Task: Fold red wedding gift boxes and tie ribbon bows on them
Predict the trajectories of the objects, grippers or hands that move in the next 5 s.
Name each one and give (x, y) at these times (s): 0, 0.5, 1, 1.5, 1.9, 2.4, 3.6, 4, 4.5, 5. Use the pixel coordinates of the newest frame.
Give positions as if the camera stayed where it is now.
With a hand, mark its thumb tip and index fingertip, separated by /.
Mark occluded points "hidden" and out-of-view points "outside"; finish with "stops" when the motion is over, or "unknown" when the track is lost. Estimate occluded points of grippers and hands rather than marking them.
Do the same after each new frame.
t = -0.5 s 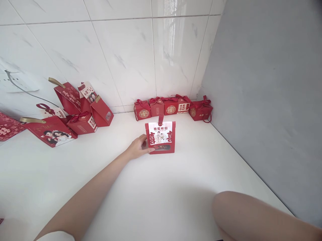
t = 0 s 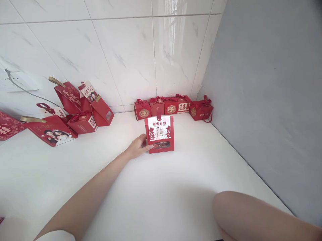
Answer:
red gift box with window and white illustrated card: hidden (155, 130) (157, 127) (152, 123) (152, 123) (149, 125) (149, 122) (149, 122) (152, 123) (154, 144)

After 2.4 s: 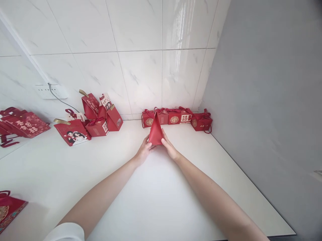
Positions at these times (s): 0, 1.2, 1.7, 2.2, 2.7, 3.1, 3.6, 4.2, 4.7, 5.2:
red gift box with window and white illustrated card: (156, 131) (156, 128) (156, 128) (159, 129) (159, 148) (162, 146) (157, 136) (166, 131) (159, 135) (161, 136)
left hand: (153, 142)/(152, 133) (146, 134)/(151, 134) (151, 138)/(152, 132) (154, 140)/(154, 133) (153, 138)/(152, 132) (155, 141)/(159, 138) (151, 137)/(153, 134) (155, 141)/(156, 135) (149, 137)/(155, 137) (152, 140)/(155, 136)

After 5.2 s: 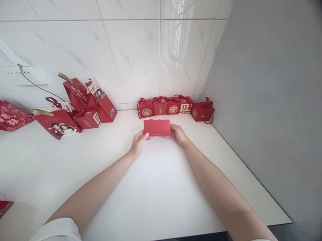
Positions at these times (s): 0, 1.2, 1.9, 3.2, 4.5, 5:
red gift box with window and white illustrated card: (157, 128) (158, 127) (159, 127) (156, 119) (154, 126) (150, 123)
right hand: (168, 125)/(167, 129) (170, 125)/(170, 130) (169, 126)/(169, 128) (164, 129)/(161, 120) (166, 126)/(160, 126) (162, 130)/(158, 130)

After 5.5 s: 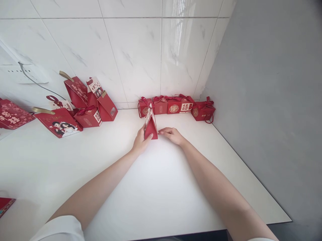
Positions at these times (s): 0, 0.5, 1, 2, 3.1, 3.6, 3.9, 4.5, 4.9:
red gift box with window and white illustrated card: (150, 125) (153, 126) (150, 122) (159, 126) (158, 127) (160, 135) (163, 140) (159, 145) (167, 141)
left hand: (152, 135)/(146, 123) (157, 143)/(144, 123) (144, 128)/(144, 123) (148, 132)/(153, 126) (149, 131)/(150, 129) (159, 146)/(148, 121) (159, 152)/(153, 124) (158, 157)/(157, 126) (155, 139)/(160, 132)
right hand: (161, 133)/(158, 134) (160, 135)/(159, 135) (166, 125)/(164, 121) (171, 125)/(174, 135) (168, 127)/(166, 128) (174, 120)/(167, 126) (165, 132)/(161, 120) (171, 114)/(171, 117) (172, 124)/(165, 121)

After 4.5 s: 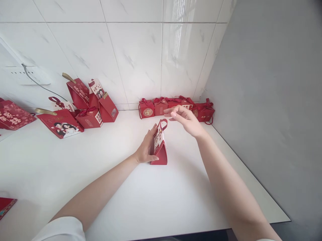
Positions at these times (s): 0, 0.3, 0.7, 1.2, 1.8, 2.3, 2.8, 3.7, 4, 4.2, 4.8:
red gift box with window and white illustrated card: (159, 146) (168, 141) (173, 141) (169, 140) (169, 139) (170, 139) (170, 140) (170, 140) (168, 139) (169, 139) (171, 137)
left hand: (159, 157)/(158, 127) (156, 140)/(160, 133) (162, 147)/(162, 136) (159, 143)/(162, 134) (159, 142)/(162, 134) (159, 143)/(162, 136) (159, 143)/(162, 135) (159, 143)/(162, 135) (162, 145)/(161, 134) (162, 145)/(161, 135) (166, 153)/(163, 137)
right hand: (171, 116)/(172, 118) (173, 125)/(166, 122) (183, 129)/(176, 126) (187, 128)/(184, 128) (183, 126)/(180, 121) (174, 126)/(173, 130) (173, 128)/(175, 130) (174, 127)/(178, 130) (173, 127)/(175, 129) (177, 130)/(180, 130) (182, 144)/(178, 137)

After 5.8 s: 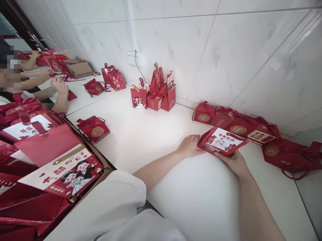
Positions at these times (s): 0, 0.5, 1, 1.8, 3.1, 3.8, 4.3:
red gift box with window and white illustrated card: (220, 142) (214, 133) (126, 148) (197, 134) (190, 134) (175, 144) outside
left hand: (208, 153)/(203, 136) (195, 154)/(194, 137) (198, 156)/(200, 152) (195, 167)/(197, 163) outside outside outside
right hand: (216, 153)/(222, 146) (209, 148)/(215, 139) (138, 174)/(131, 151) (191, 153)/(189, 148) (191, 151)/(188, 146) (183, 163)/(177, 160) outside/(47, 220)

